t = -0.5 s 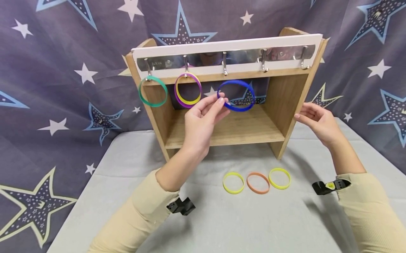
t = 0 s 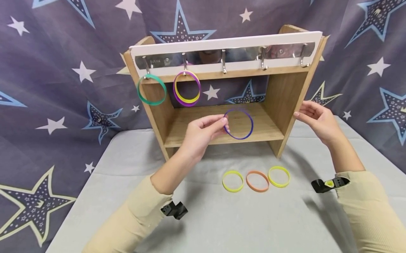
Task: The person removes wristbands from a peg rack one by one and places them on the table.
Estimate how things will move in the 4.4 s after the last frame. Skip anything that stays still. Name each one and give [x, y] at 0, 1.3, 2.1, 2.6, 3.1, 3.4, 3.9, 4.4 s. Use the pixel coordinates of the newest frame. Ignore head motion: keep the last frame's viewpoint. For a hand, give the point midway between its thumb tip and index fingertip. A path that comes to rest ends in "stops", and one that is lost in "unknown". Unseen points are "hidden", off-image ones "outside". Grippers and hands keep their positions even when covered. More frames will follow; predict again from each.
blue wristband: [239, 124] [218, 164] [210, 171] [206, 174] [209, 183] stops
left hand: [222, 119] [205, 160] [197, 167] [194, 171] [197, 179] [198, 182] [198, 179] [196, 176]

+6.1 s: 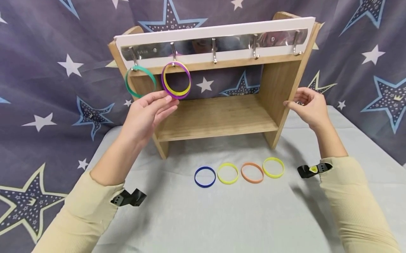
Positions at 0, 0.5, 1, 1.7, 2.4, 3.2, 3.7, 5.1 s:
purple wristband: [176, 81] [177, 80] [176, 79] [179, 106] [179, 128] [178, 147] [180, 158] [180, 175]
left hand: [169, 96] [166, 92] [161, 86] [165, 104] [166, 128] [166, 147] [168, 158] [170, 175]

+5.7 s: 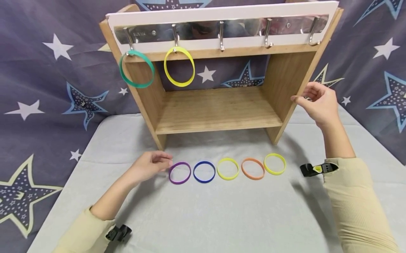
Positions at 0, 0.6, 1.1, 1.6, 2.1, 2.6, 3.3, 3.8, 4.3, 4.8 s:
yellow wristband: [180, 67] [180, 67] [180, 67] [180, 67] [181, 69] [183, 67] [185, 87] [180, 106] [176, 127] [168, 142]
left hand: [169, 161] [172, 131] [169, 104] [169, 86] [169, 81] [170, 75] [170, 90] [165, 106] [162, 126] [155, 140]

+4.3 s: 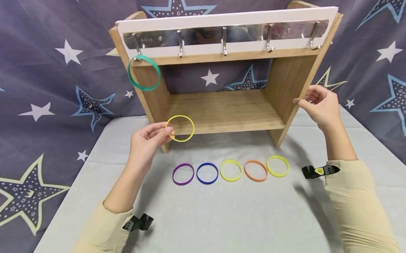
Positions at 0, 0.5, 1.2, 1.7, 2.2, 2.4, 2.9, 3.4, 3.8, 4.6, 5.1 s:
yellow wristband: [180, 129] [172, 143] [161, 159] [160, 169] [161, 175] stops
left hand: [166, 127] [159, 141] [148, 157] [150, 168] [149, 175] [148, 175] [144, 163] [146, 147] [145, 127] [133, 87] [131, 87]

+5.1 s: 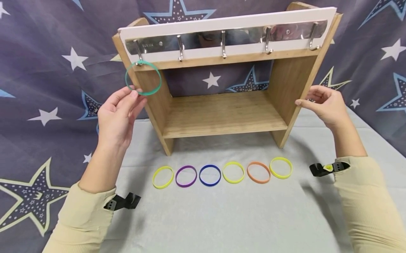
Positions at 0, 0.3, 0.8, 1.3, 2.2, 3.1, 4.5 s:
green wristband: [143, 78] [142, 78] [138, 77] [132, 77] [127, 102] [136, 144] [142, 177]
left hand: [134, 91] [132, 88] [122, 83] [114, 82] [110, 100] [123, 139] [128, 171]

